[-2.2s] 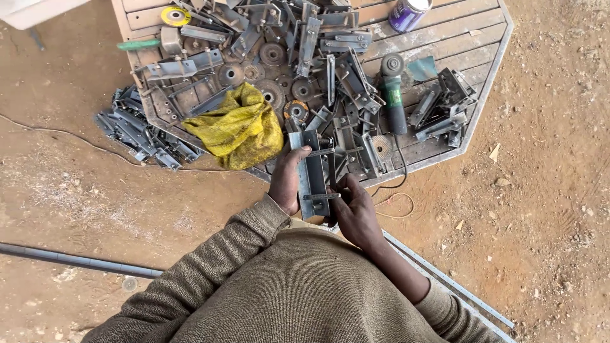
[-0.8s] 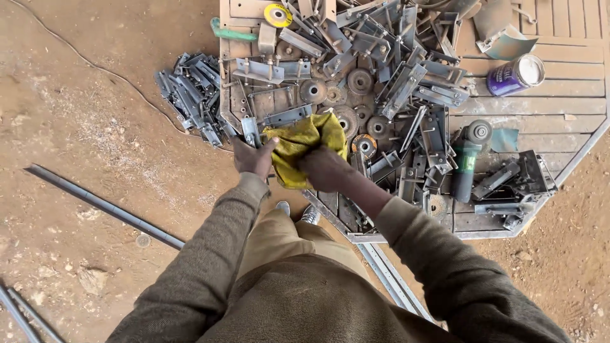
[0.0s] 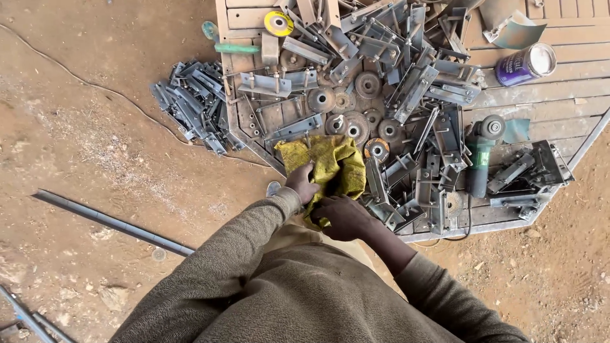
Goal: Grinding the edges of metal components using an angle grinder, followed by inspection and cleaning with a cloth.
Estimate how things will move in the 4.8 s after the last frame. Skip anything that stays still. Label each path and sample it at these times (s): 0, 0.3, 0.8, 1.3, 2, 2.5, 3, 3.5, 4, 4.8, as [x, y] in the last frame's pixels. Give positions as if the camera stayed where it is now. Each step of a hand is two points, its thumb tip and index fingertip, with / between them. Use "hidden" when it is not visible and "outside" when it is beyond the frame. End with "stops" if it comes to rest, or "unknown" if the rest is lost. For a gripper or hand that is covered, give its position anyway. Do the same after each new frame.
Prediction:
steel bracket assembly with protruding bolts: [302, 164] [301, 165] [247, 204] [219, 224] [206, 205] [205, 195] [232, 198] [262, 198] [292, 220] [290, 258]
small steel nut: hidden hidden hidden hidden hidden [218, 166] [238, 169] hidden hidden hidden
left hand: [319, 185]/[315, 171] [318, 170]/[309, 162] [248, 194]/[235, 187] [217, 216]/[211, 210] [205, 185]/[204, 180] [216, 183]/[191, 150] [247, 188]/[233, 157] [284, 199]/[257, 161] [312, 224]/[281, 175] [311, 263]/[279, 211]
right hand: [324, 232]/[315, 221] [327, 209]/[322, 203] [259, 136]/[260, 134] [253, 138]/[257, 139] [248, 137]/[248, 131] [219, 170]/[222, 159] [238, 168]/[234, 163] [287, 162]/[287, 176] [311, 196]/[307, 192] [305, 224]/[314, 242]

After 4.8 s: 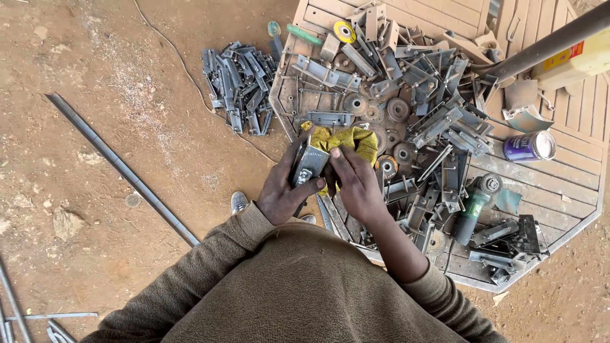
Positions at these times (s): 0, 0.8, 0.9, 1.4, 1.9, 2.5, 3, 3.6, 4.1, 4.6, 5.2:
steel bracket assembly with protruding bolts: [309, 173] [219, 134] [217, 132] [216, 113] [222, 117] [217, 118] [212, 126] [164, 63] [158, 73] [160, 78] [178, 82]
small steel nut: hidden hidden hidden hidden [232, 85] [225, 87] [217, 93] hidden hidden hidden hidden
small steel nut: hidden hidden hidden hidden hidden hidden hidden [211, 101] [203, 115] [212, 120] [217, 117]
left hand: [327, 182]/[315, 130] [236, 142]/[235, 93] [233, 140]/[232, 91] [226, 116]/[225, 76] [229, 98]/[226, 93] [227, 99]/[223, 96] [219, 107]/[216, 102] [164, 35]/[153, 26] [165, 51]/[151, 21] [166, 54]/[149, 32] [187, 58]/[173, 41]
right hand: [337, 144]/[335, 168] [255, 115]/[251, 137] [250, 107]/[237, 140] [276, 100]/[271, 117] [298, 113]/[301, 115] [292, 112]/[296, 109] [289, 112]/[289, 107] [209, 110]/[213, 99] [199, 115]/[206, 111] [210, 102]/[210, 135] [212, 121]/[217, 112]

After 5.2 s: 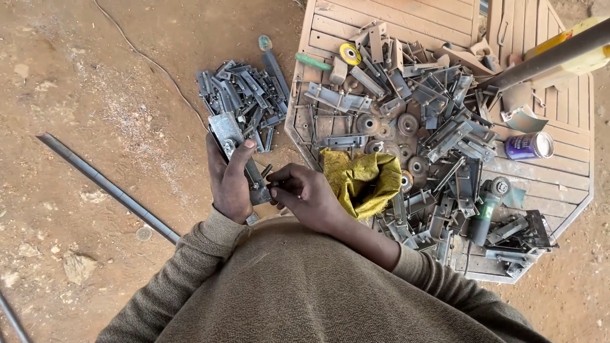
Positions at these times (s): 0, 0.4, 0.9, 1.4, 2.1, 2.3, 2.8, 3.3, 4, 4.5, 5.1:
steel bracket assembly with protruding bolts: [238, 157] [254, 149] [272, 146] [262, 140] [259, 143] [262, 146] [257, 144] [257, 149] [263, 148] [256, 150] [257, 149]
small steel nut: [275, 184] hidden hidden hidden [284, 165] [283, 166] [284, 170] hidden hidden hidden hidden
left hand: [249, 137]/[226, 118] [271, 129]/[246, 109] [286, 115]/[240, 105] [269, 124]/[236, 114] [265, 117]/[234, 125] [246, 148]/[255, 131] [260, 120]/[229, 128] [269, 127]/[259, 129] [268, 131]/[242, 126] [263, 127]/[229, 129] [258, 131]/[229, 120]
right hand: [272, 189]/[273, 178] [282, 176]/[285, 179] [300, 164]/[299, 169] [301, 167]/[298, 163] [292, 171]/[291, 161] [290, 178]/[287, 166] [286, 178]/[284, 167] [281, 180]/[285, 179] [284, 162]/[291, 201] [282, 171]/[284, 188] [283, 160]/[286, 199]

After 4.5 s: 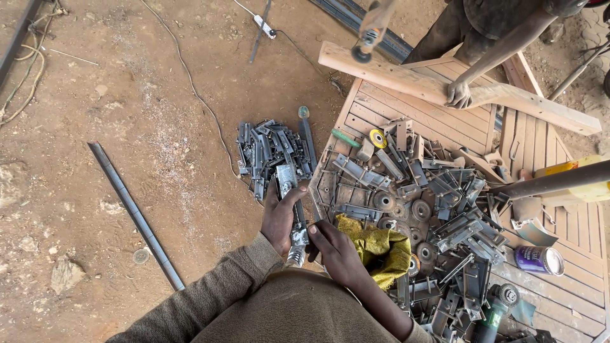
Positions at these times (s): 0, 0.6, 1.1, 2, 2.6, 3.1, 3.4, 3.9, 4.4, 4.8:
steel bracket assembly with protruding bolts: [292, 203] [292, 203] [282, 204] [276, 211] [276, 201] [288, 198] [280, 200] [267, 216] [270, 230] [279, 229]
small steel nut: hidden hidden hidden hidden [277, 172] [291, 171] [280, 181] [266, 198] [276, 221] [282, 212]
small steel nut: hidden hidden hidden hidden [298, 222] [307, 221] [290, 230] [269, 255] hidden hidden
small steel nut: hidden hidden hidden hidden hidden hidden [305, 182] [292, 201] [299, 222] [306, 216]
left hand: [306, 186]/[271, 180] [299, 188]/[273, 173] [285, 191]/[270, 180] [283, 200]/[266, 185] [283, 188]/[277, 185] [296, 176]/[291, 176] [288, 180]/[287, 182] [281, 197]/[278, 201] [290, 218]/[289, 221] [294, 212]/[289, 222]
right hand: [311, 227]/[308, 243] [314, 218]/[307, 254] [301, 231]/[299, 236] [292, 223]/[293, 254] [324, 199]/[326, 193] [320, 198]/[318, 192] [308, 185]/[306, 173] [296, 205]/[291, 195] [299, 213]/[305, 232] [307, 221]/[304, 220]

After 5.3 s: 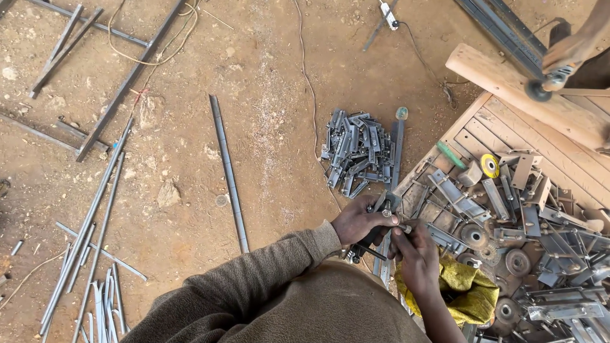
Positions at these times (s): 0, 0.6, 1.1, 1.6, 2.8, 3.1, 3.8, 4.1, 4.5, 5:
steel bracket assembly with protruding bolts: [375, 227] [370, 226] [368, 229] [365, 231] [376, 236] [350, 229] [370, 229] [364, 229] stops
grey angle bracket with holes: [473, 210] [473, 210] [473, 210] [473, 210] [473, 210] [473, 210] [473, 210] [466, 214] [457, 220] [496, 200]
small steel nut: [386, 213] [380, 211] [379, 214] [377, 220] [384, 221] [367, 202] hidden hidden hidden hidden
small steel nut: [407, 229] hidden hidden hidden hidden hidden [390, 215] [382, 214] stops
left hand: [398, 218]/[393, 225] [384, 218]/[387, 215] [392, 218]/[389, 220] [392, 223]/[390, 226] [398, 227]/[394, 219] [367, 221]/[357, 210] [380, 212]/[380, 214] [373, 211]/[374, 214] stops
right hand: [397, 232]/[396, 231] [410, 220]/[411, 223] [396, 230]/[392, 225] [401, 223]/[384, 251] [404, 225]/[385, 233] [411, 236]/[397, 245] [467, 234]/[475, 227] [466, 221]/[476, 191] [449, 229]/[472, 212] [487, 212]/[512, 207]

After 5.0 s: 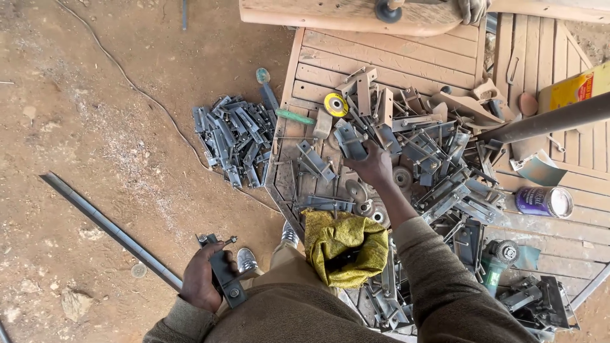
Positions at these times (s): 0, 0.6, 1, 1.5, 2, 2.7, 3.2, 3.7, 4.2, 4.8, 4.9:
steel bracket assembly with protruding bolts: [222, 271] [217, 276] [226, 272] [257, 263] [242, 286] [231, 299] [233, 296] [230, 293] [242, 278] [244, 278] [239, 276]
yellow woven sack: [345, 247] [345, 247] [345, 247] [341, 249] [336, 244] [336, 241] [340, 248] [341, 251] [339, 276] stops
grey angle bracket with holes: [349, 141] [321, 138] [309, 137] stops
small steel nut: [233, 239] [230, 243] [240, 240] [276, 236] [260, 258] [251, 271] [255, 269] [251, 268] [266, 252] [266, 251] [259, 250]
left hand: [222, 244]/[223, 246] [220, 248]/[219, 253] [229, 245]/[229, 247] [271, 237]/[262, 234] [257, 259]/[249, 259] [246, 274]/[240, 272] [247, 271]/[241, 269] [243, 269]/[238, 266] [264, 269]/[253, 247] [267, 270]/[255, 250] [263, 271]/[246, 248]
right hand: [343, 161]/[365, 139] [325, 166]/[339, 161] [331, 215]/[340, 193] [346, 274]/[344, 272] [341, 266]/[335, 250] [327, 269]/[330, 251] [337, 258]/[342, 260] [350, 257]/[357, 253] [322, 281]/[324, 254] [259, 285]/[272, 263] [249, 290]/[261, 269]

